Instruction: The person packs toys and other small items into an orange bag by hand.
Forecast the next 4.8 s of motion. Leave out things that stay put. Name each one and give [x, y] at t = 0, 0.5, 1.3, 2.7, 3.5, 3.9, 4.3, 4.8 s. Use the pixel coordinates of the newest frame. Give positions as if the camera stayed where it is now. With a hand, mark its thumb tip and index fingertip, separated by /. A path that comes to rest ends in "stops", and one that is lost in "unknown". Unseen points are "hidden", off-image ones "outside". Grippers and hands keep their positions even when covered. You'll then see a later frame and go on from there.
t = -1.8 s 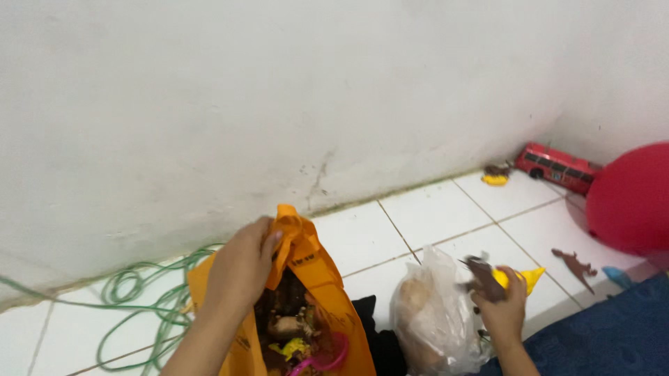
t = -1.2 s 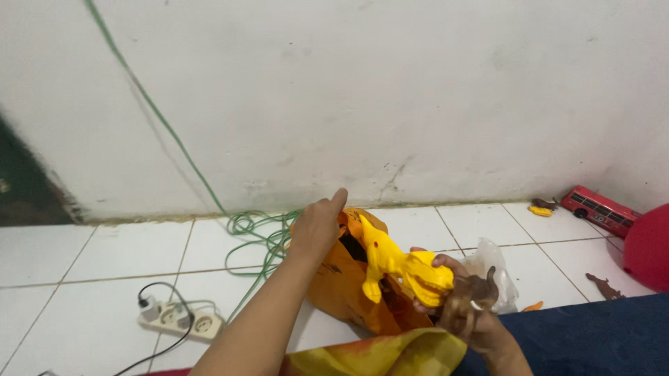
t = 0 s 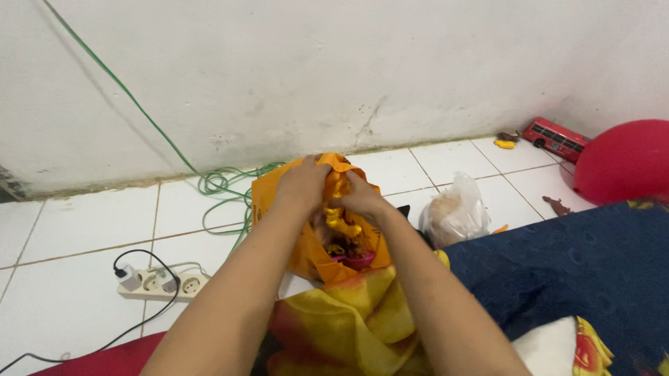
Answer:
orange tote bag: [319, 221] [321, 217] [325, 211] [304, 206] [347, 196] [358, 216] [357, 218] [390, 178]
yellow toy dinosaur and brown toy elephant: [337, 209] [332, 222] stops
left hand: [318, 189]/[325, 174] [321, 199]/[328, 185] [261, 237]/[265, 222] [277, 231]/[284, 208] [341, 186]/[317, 179] [376, 148]/[363, 136] [356, 158]/[357, 140] [361, 105]/[364, 99]
right hand: [331, 205]/[346, 175] [429, 277]/[417, 267] [324, 250]/[330, 242] [380, 212]/[383, 211] [459, 168]/[453, 170] [464, 172]/[459, 175] [452, 190]/[449, 195] [483, 130]/[479, 132]

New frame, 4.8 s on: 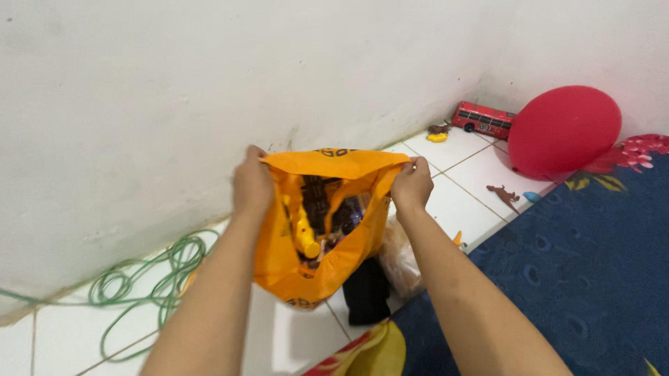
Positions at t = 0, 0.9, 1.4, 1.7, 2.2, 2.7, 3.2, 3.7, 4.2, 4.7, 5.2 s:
orange tote bag: [326, 221] [322, 227] [317, 231] [319, 228] [337, 226] [336, 233] stops
brown toy animal and flat yellow toy: [437, 133] [437, 133] [437, 133] [437, 133] [437, 133] [437, 133] [437, 133] [440, 171] [442, 210] [470, 208] [488, 226]
small gray toy figure: [447, 124] [447, 124] [447, 124] [447, 124] [447, 124] [447, 124] [447, 124] [453, 155] [459, 185] [452, 180] [443, 114]
left hand: [261, 164]/[263, 154] [248, 232]/[251, 232] [230, 222]/[241, 241] [239, 214]/[248, 219] [330, 208]/[319, 181] [459, 188]/[441, 170] [440, 207]/[425, 190] [438, 219]/[424, 202] [427, 212]/[419, 204] [448, 185]/[448, 184] [452, 114]/[449, 109]
right hand: [411, 162]/[407, 165] [349, 268]/[352, 234] [324, 250]/[332, 242] [406, 228]/[397, 190] [419, 212]/[408, 195] [501, 183]/[502, 171] [461, 172]/[462, 151] unknown

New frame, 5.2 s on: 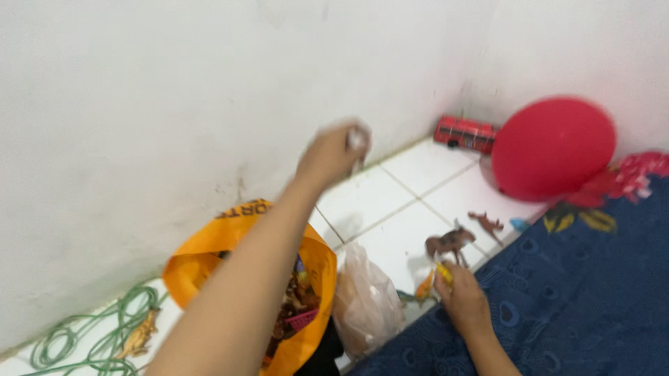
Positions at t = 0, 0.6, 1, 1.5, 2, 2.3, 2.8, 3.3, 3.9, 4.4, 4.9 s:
brown toy animal and flat yellow toy: [447, 254] [334, 250] [304, 273] stops
orange toy dinosaur: [424, 286] [424, 286] [424, 286] [424, 286] [430, 244] [433, 221] [438, 187] [365, 227] [256, 225] [271, 244] [259, 307]
reddish-brown toy dinosaur: [486, 223] [486, 223] [486, 223] [486, 223] [474, 227] [467, 228] [458, 231] [427, 223] [246, 219] [283, 223] hidden
left hand: [367, 143]/[367, 137] [219, 239]/[221, 226] [221, 265]/[222, 247] [388, 250]/[392, 235] [448, 282]/[444, 262] [433, 289]/[438, 271] [427, 179]/[436, 158] [370, 207]/[361, 197] [254, 220]/[243, 198] [257, 248]/[258, 212] [244, 272]/[225, 226]
right hand: [437, 275]/[445, 263] [313, 263]/[317, 265] [263, 261]/[297, 225] [440, 246]/[441, 230] [468, 242]/[469, 212] [474, 254]/[475, 226] [456, 235]/[459, 229] [426, 239]/[427, 219] [254, 233]/[260, 201] [276, 241]/[293, 217] [284, 271]/[281, 230]

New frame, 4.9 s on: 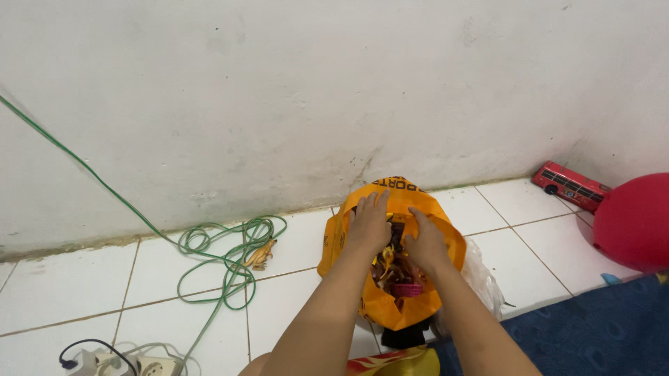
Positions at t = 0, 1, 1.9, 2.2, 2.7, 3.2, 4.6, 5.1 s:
translucent plastic bag: [479, 280] [479, 280] [475, 276] [472, 295] [467, 231] stops
black sock: [405, 334] [405, 334] [405, 334] [405, 334] [405, 334] [395, 347] [452, 198] [452, 198]
green toy dinosaur: [485, 297] [485, 297] [485, 297] [485, 297] [485, 297] [485, 297] [478, 293] [471, 210]
left hand: [388, 226]/[385, 191] [530, 234]/[522, 209] [408, 224]/[399, 198] [341, 250]/[316, 220] [330, 210]/[328, 213] [329, 199]/[321, 205] [361, 197]/[353, 200] [352, 189]/[345, 204]
right hand: [409, 237]/[412, 208] [588, 285]/[584, 265] [455, 285]/[471, 259] [475, 295]/[484, 272] [475, 250]/[476, 243] [398, 303]/[413, 294] [476, 313]/[480, 289] [453, 212]/[470, 214]

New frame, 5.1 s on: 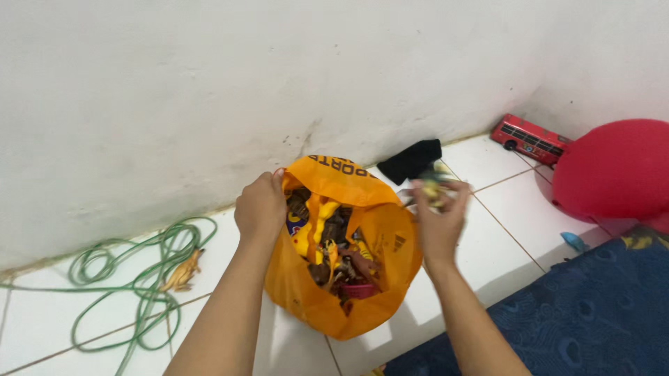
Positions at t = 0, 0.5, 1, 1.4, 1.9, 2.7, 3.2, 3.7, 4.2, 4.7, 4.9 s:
orange tote bag: [340, 248] [341, 253] [330, 268] [350, 278] [340, 272] [317, 291] [325, 288] [342, 281] [351, 273] [364, 256] [368, 261]
black sock: hidden hidden outside outside [418, 303] [411, 282] [430, 136] [451, 156] stops
left hand: [280, 171]/[275, 191] [295, 262]/[269, 223] [239, 265]/[244, 272] [308, 259]/[303, 262] [328, 273]/[322, 273] [283, 277]/[264, 221] [286, 271]/[255, 223] [242, 273]/[246, 266] [350, 279]/[333, 263] [351, 240]/[348, 244] [349, 214]/[352, 222]
right hand: [413, 191]/[434, 190] [385, 325]/[378, 289] [413, 315]/[415, 305] outside [438, 291]/[444, 278] [449, 253]/[441, 245] [469, 153]/[479, 129] [411, 308]/[422, 302] [421, 361]/[415, 346] [368, 309]/[377, 269] [373, 301]/[383, 275]

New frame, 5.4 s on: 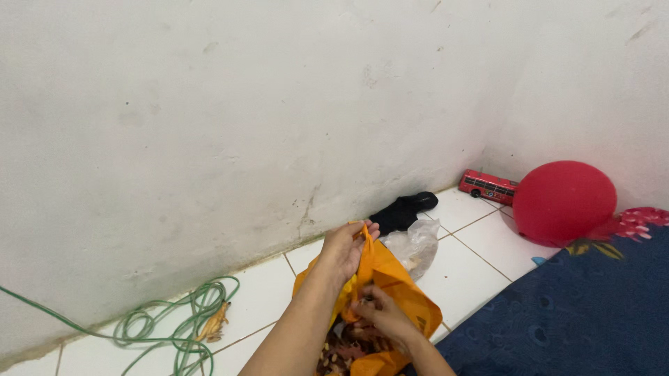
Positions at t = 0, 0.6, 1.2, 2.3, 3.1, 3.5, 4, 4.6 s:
orange tote bag: [374, 308] [373, 314] [346, 317] [356, 316] [350, 322] [346, 318] [333, 320] [332, 323]
left hand: [358, 222]/[362, 221] [362, 201]/[351, 183] [367, 208]/[354, 209] [359, 200]/[353, 217] [385, 254]/[376, 247] [384, 252]/[378, 254] [362, 261]/[354, 264] [350, 249]/[347, 262]
right hand: [355, 316]/[358, 286] [359, 319]/[372, 320] outside [410, 229]/[409, 243] [390, 260]/[392, 244] [388, 244]/[381, 245] [376, 298]/[374, 264] [373, 259]/[370, 255]

